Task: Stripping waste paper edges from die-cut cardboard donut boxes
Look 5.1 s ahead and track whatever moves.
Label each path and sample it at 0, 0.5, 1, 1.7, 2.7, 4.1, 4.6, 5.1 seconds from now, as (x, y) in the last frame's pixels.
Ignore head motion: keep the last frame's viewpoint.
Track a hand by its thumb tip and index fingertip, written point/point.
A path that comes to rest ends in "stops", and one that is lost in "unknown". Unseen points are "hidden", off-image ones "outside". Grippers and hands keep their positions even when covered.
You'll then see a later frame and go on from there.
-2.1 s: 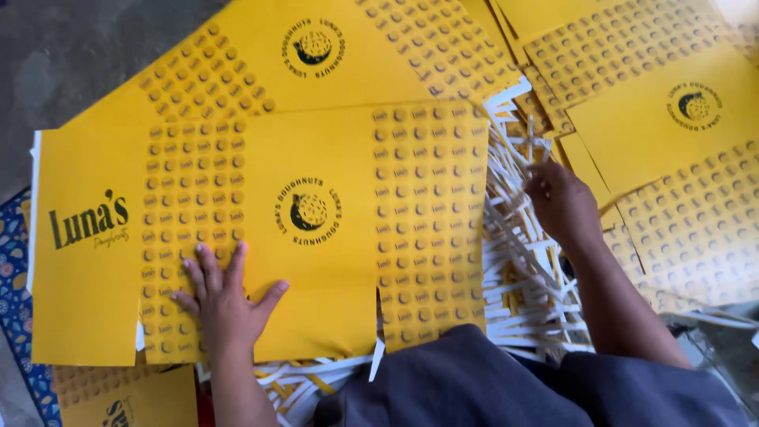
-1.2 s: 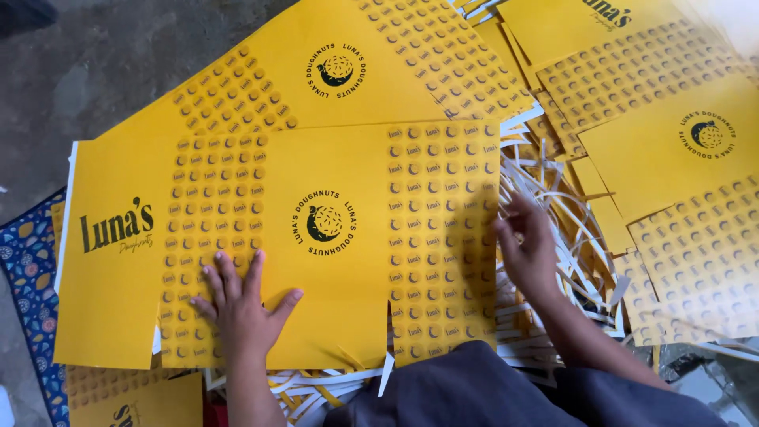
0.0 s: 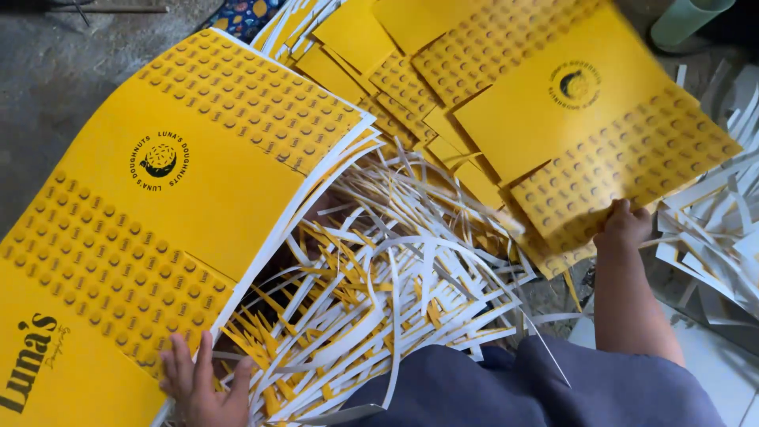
yellow die-cut donut box sheet: (551, 77) (520, 84) stops
yellow die-cut donut box sheet: (145, 213) (145, 213) (145, 213) (145, 213) (145, 213) (171, 269) (200, 264) (210, 262)
left hand: (248, 362)/(206, 337) (255, 363)/(220, 334) (254, 361)/(222, 336) (229, 407)/(184, 398) outside outside outside outside
right hand: (625, 198)/(622, 205) (578, 183)/(633, 169) (516, 189)/(537, 165) (451, 208)/(434, 200) (282, 360)/(271, 356) (302, 299)/(261, 277) (317, 234)/(305, 225) (343, 230)/(317, 217)

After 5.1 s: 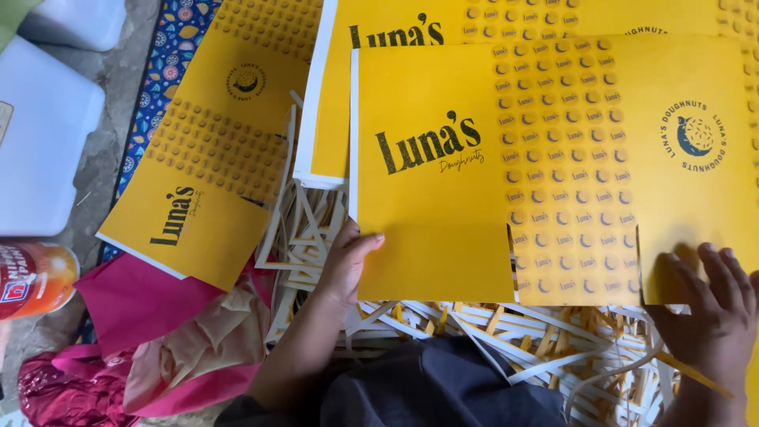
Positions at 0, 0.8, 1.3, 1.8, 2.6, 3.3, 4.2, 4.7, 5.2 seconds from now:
yellow die-cut donut box sheet: (569, 172) (523, 150) (489, 151) (482, 162) outside outside outside hidden hidden
yellow die-cut donut box sheet: (534, 19) (534, 19) (534, 19) (534, 19) (534, 19) (534, 19) (534, 19) (546, 91) (541, 122)
left hand: (380, 239)/(354, 248) (422, 250)/(424, 234) (409, 245)/(405, 233) (383, 240)/(384, 242) (495, 245)/(501, 208) (495, 211)/(504, 167) (464, 204)/(481, 175) (499, 168)/(496, 166) (296, 193)/(305, 152)
right hand: (658, 285)/(678, 260) (578, 270)/(571, 253) (516, 307)/(529, 290) (684, 315)/(665, 286) outside outside (542, 227)/(541, 189) (572, 191)/(560, 168) (625, 216)/(620, 226)

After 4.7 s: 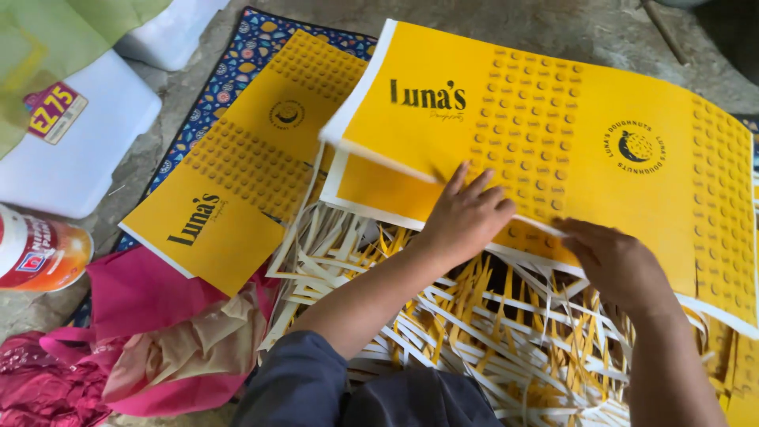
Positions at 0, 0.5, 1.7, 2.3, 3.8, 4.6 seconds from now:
yellow die-cut donut box sheet: (551, 148) (557, 159) (556, 198) (543, 200) (551, 201) (558, 207)
long white waste edge strip: hidden (518, 281) (587, 309) stops
short white waste edge strip: hidden hidden (341, 184) (335, 218) hidden hidden
left hand: (506, 213)/(504, 211) (333, 203)/(342, 173) (351, 210)/(351, 212) (337, 220)/(339, 227) (374, 268)/(370, 244) (381, 311)/(357, 260)
right hand: (568, 244)/(559, 223) (614, 271)/(609, 279) (468, 203)/(473, 167) (460, 200)/(465, 165) (456, 193)/(466, 160) (471, 172)/(490, 149)

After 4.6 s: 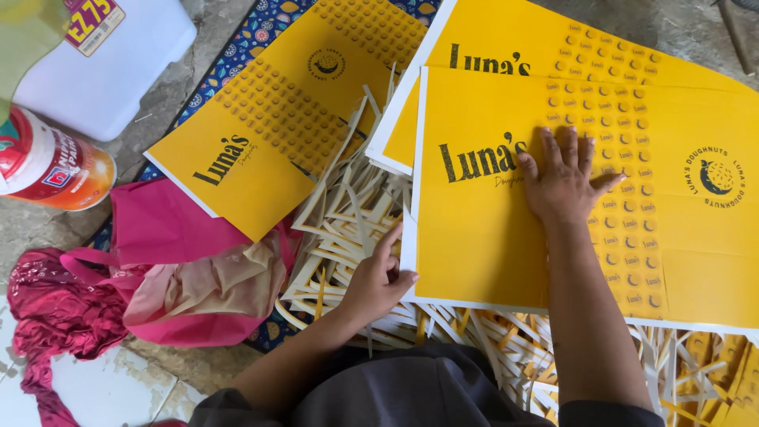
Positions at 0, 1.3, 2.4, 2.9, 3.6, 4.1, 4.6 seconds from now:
yellow die-cut donut box sheet: (611, 199) (596, 207) (598, 216) (596, 214) (603, 228) (600, 228) (553, 211)
long white waste edge strip: (634, 321) (580, 335) (582, 339) (584, 337) (589, 344) (586, 375) (578, 359)
left hand: (413, 278)/(394, 224) (522, 193)/(521, 150) (530, 187)/(529, 145) (535, 186)/(534, 143) (533, 188)/(535, 145) (532, 189)/(532, 148) (449, 159)/(458, 118)
right hand: (524, 151)/(545, 130) (511, 296)/(491, 305) (506, 312)/(478, 308) (437, 287)/(422, 290) (588, 336)/(561, 335) (565, 361)/(553, 368) (658, 409)/(629, 384)

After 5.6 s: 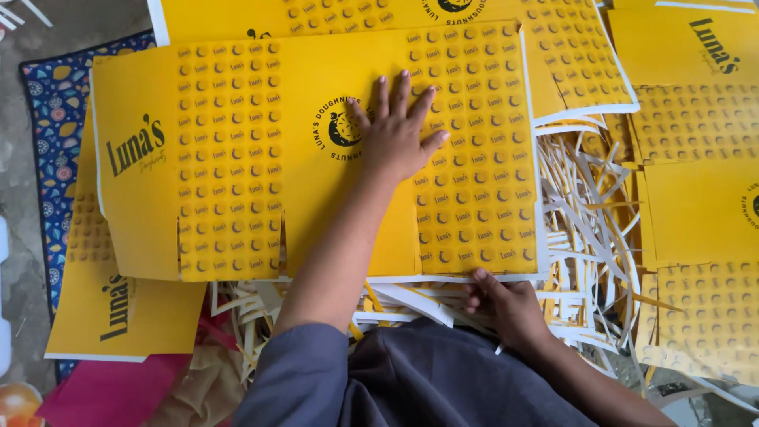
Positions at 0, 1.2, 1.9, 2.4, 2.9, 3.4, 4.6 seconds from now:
yellow die-cut donut box sheet: (314, 160) (306, 156) (304, 148) (301, 149) (295, 145) (299, 157) (752, 200)
long white waste edge strip: (457, 279) (455, 315) (443, 306) (424, 314) (424, 320) (451, 300) (519, 261)
left hand: (448, 128)/(431, 83) (424, 154)/(419, 110) (418, 158)/(416, 114) (416, 161)/(416, 116) (418, 167)/(420, 119) (431, 139)/(421, 92) (478, 193)/(486, 145)
right hand: (478, 273)/(471, 283) (516, 296)/(512, 309) (513, 232)/(512, 253) (490, 186)/(488, 204) (551, 212)/(554, 235) (571, 201)/(593, 214) (721, 353)/(715, 362)

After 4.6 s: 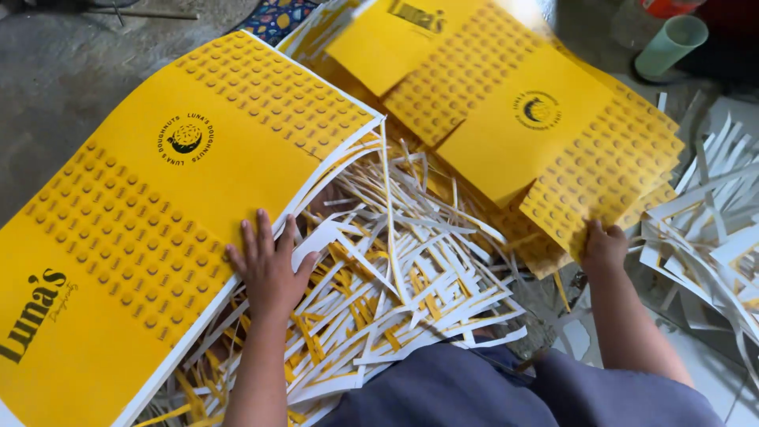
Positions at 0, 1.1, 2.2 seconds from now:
yellow die-cut donut box sheet: (516, 107) (473, 113) hidden
yellow die-cut donut box sheet: (160, 208) (160, 208) (94, 260)
left hand: (315, 254)/(291, 217) (199, 340)/(146, 323) outside/(108, 417)
right hand: (591, 217)/(594, 226) (495, 164)/(516, 151) (217, 317)/(185, 298)

